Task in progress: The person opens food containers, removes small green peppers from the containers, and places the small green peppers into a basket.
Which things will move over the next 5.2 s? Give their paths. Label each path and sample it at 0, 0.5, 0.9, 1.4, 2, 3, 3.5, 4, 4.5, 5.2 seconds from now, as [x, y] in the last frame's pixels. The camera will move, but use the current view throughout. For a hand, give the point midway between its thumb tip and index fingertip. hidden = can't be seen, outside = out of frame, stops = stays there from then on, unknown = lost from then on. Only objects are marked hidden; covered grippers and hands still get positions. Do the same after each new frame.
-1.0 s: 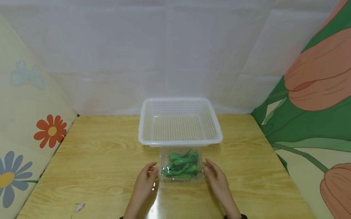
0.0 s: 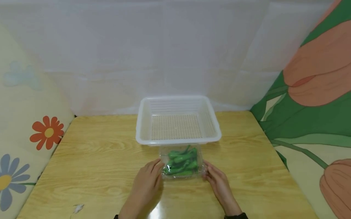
left hand: [169, 169] [172, 174] [176, 173] [177, 172] [176, 171] [174, 170] [178, 169] [179, 169] [178, 169] [181, 170]

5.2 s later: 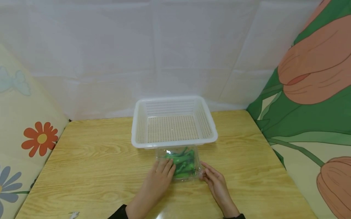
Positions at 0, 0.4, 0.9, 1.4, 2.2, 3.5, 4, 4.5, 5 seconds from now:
left hand: [178, 172] [190, 171] [200, 170] [205, 170] [208, 170] [210, 170] [211, 172] stops

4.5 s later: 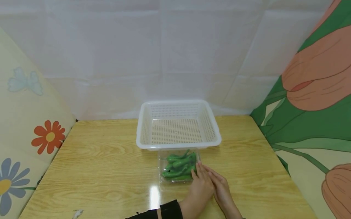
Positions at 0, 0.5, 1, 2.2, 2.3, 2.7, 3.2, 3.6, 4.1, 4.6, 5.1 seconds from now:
clear plastic clamshell container: [181, 167] [181, 167] [181, 167] [180, 167] [180, 166] [180, 167] [179, 167] [179, 168] [180, 168] [182, 172] [183, 179]
left hand: [214, 176] [214, 176] [215, 177] [211, 174] [210, 173] [207, 175] [196, 172] [191, 175] [192, 172] [195, 170] [194, 167]
right hand: [213, 169] [213, 169] [213, 169] [212, 170] [212, 172] [207, 180] [194, 188] [189, 189] [194, 188] [199, 191] [207, 189]

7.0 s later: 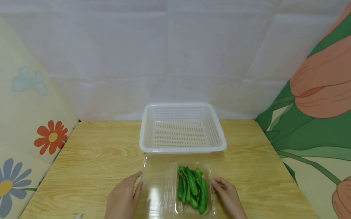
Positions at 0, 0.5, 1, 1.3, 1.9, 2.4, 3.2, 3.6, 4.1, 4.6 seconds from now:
clear plastic clamshell container: [181, 189] [177, 188] [176, 185] [176, 182] [176, 179] stops
left hand: [150, 179] [145, 185] [145, 182] [145, 180] [145, 178] [146, 176] [149, 173] [167, 176] [180, 180] [196, 189]
right hand: [218, 181] [218, 177] [217, 174] [216, 172] stops

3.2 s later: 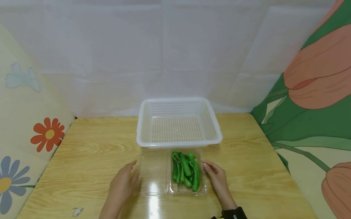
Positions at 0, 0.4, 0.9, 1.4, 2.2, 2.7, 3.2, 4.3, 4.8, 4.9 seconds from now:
small green pepper: [185, 165] [185, 165] [185, 165] [185, 165] [185, 166] [185, 166] [186, 165] [185, 160] [185, 157] [185, 155]
left hand: [145, 167] [163, 169] [176, 173] [191, 182] [197, 169] [196, 169] [197, 168] [196, 162] [195, 158] [195, 156]
right hand: [211, 163] [211, 162] [211, 162] [211, 162] [211, 163] [211, 163] [211, 162] [209, 154] stops

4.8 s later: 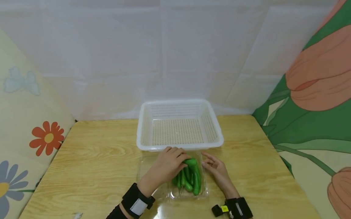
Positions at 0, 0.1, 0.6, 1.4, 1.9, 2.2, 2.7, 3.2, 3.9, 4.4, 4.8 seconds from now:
small green pepper: [185, 161] [185, 159] [174, 145] [159, 138] [158, 141] [162, 143] stops
left hand: [196, 161] [196, 159] [184, 147] [169, 139] [167, 140] [167, 141] [168, 142] [173, 146] [189, 175] [192, 183] [193, 184]

